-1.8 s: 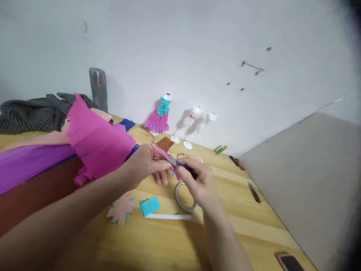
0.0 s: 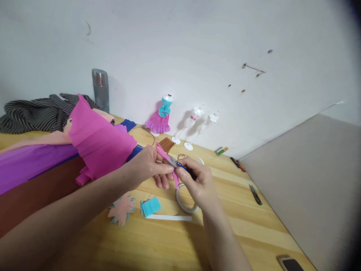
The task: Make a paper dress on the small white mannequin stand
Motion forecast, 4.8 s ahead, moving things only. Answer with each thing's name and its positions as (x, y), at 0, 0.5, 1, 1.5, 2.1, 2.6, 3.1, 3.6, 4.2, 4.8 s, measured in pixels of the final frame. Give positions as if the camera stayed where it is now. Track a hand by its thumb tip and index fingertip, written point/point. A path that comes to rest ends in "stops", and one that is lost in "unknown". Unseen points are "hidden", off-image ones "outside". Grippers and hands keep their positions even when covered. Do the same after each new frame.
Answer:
blue-handled thread snips: (180, 164) (179, 165) (179, 165) (179, 165) (177, 163) (185, 156) (170, 188) (207, 156) (196, 172) (193, 178)
narrow pink paper strip: (167, 157) (165, 156) (166, 155) (166, 156) (168, 158) (170, 161) (166, 152) (167, 159) (172, 183) (171, 187)
left hand: (179, 171)/(178, 181) (176, 170)/(173, 179) (178, 172)/(175, 179) (178, 171)/(177, 181) (178, 171)/(176, 181) (177, 169)/(177, 180) (170, 157)/(168, 166) (175, 168)/(171, 173) (174, 192)/(168, 197) (173, 192)/(170, 198)
right hand: (176, 167)/(176, 178) (175, 167)/(175, 180) (175, 168)/(175, 179) (176, 167)/(176, 179) (176, 166)/(177, 179) (188, 159)/(181, 167) (167, 192)/(172, 195) (185, 155)/(181, 157) (177, 178)/(175, 176) (171, 184)/(176, 184)

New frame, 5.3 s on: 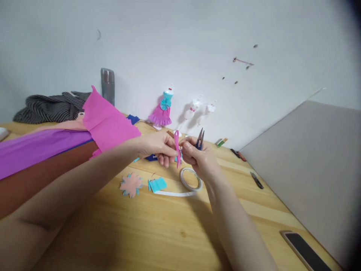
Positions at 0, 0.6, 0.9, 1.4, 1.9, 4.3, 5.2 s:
blue-handled thread snips: (200, 140) (198, 142) (193, 143) (200, 140) (203, 138) (196, 147) (191, 155)
narrow pink paper strip: (178, 147) (177, 146) (175, 148) (175, 140) hidden (144, 122) (148, 121)
left hand: (180, 158)/(176, 163) (179, 155)/(175, 160) (177, 156)/(174, 160) (177, 152)/(169, 157) (166, 134)/(162, 121) (144, 120)/(144, 124) (150, 119)/(150, 123)
right hand: (182, 143)/(182, 147) (180, 143)/(181, 147) (176, 146)/(180, 149) (182, 143)/(187, 147) (187, 142)/(195, 148) (192, 150)/(191, 152) (190, 159)/(189, 157)

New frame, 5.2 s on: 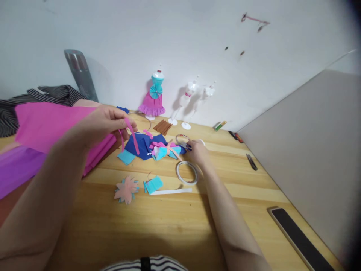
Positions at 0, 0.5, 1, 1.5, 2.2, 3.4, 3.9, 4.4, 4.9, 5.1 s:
blue-handled thread snips: (187, 147) (201, 137) (173, 153) (176, 154) (181, 154) (164, 139) (161, 141) stops
narrow pink paper strip: (131, 129) (123, 123) (90, 108) (95, 109) (144, 152) (151, 142) (152, 143) stops
small white mannequin with turquoise and navy paper dress: (168, 151) (181, 122) (158, 138) (149, 150) stops
left hand: (133, 126)/(133, 130) (125, 118)/(129, 121) (94, 100)/(98, 105) (97, 103)/(103, 107) (141, 148)/(142, 154) (148, 146)/(147, 148) (142, 151)/(145, 152) (141, 150)/(142, 153) (140, 151)/(139, 156) (140, 152)/(138, 157)
right hand: (185, 151)/(185, 148) (195, 140)/(195, 141) (169, 161)/(169, 161) (171, 160)/(172, 163) (168, 158)/(170, 162) (161, 142)/(161, 146) (159, 144)/(159, 147) stops

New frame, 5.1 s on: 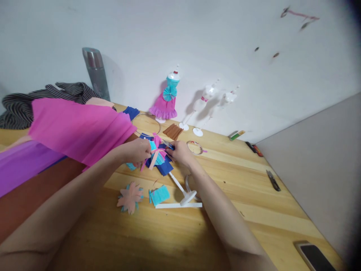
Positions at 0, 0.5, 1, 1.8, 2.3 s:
blue-handled thread snips: (170, 146) (174, 150) (176, 151) (155, 209) (151, 210)
large pink crepe paper sheet: (83, 131) (83, 131) (83, 131) (83, 131) (68, 126)
left hand: (147, 157)/(145, 163) (150, 149)/(148, 155) (155, 151)/(154, 159) (135, 135)/(127, 140) (120, 139)/(113, 135)
right hand: (167, 150)/(166, 153) (171, 153)/(172, 157) (173, 154)/(173, 160) (170, 204)/(161, 205) (167, 207)/(158, 209)

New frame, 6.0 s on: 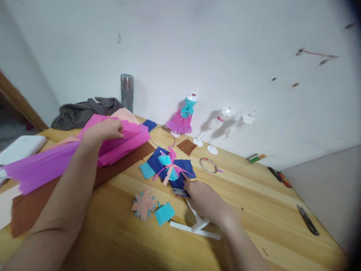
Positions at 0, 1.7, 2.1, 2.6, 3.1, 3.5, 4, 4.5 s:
blue-handled thread snips: (182, 193) (201, 178) (206, 177) (203, 179) (179, 186) (173, 189) (191, 183) (179, 190)
narrow pink paper strip: (174, 167) (194, 150) (198, 149) (195, 149) (173, 159) (173, 163) stops
small white mannequin with turquoise and navy paper dress: (172, 172) (190, 156) (194, 155) (192, 157) (170, 166) (167, 170) stops
right hand: (189, 193)/(188, 196) (199, 180)/(200, 189) (204, 179)/(205, 189) (200, 180)/(203, 190) (179, 190)/(179, 196) (172, 192)/(175, 202) (187, 186)/(185, 191) (175, 194)/(178, 196)

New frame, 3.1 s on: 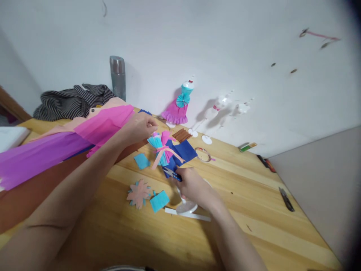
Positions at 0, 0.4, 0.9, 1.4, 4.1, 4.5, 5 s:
blue-handled thread snips: (174, 175) (168, 178) (185, 172) (174, 178) (197, 167) (190, 165) (196, 208)
left hand: (153, 128)/(154, 132) (154, 134)/(153, 138) (155, 137)/(152, 143) (155, 141)/(153, 145) unknown
right hand: (174, 178)/(173, 184) (167, 181)/(169, 190) (182, 174)/(179, 180) (170, 183)/(172, 184) (191, 167)/(196, 174) (184, 166)/(186, 173) (189, 210)/(187, 211)

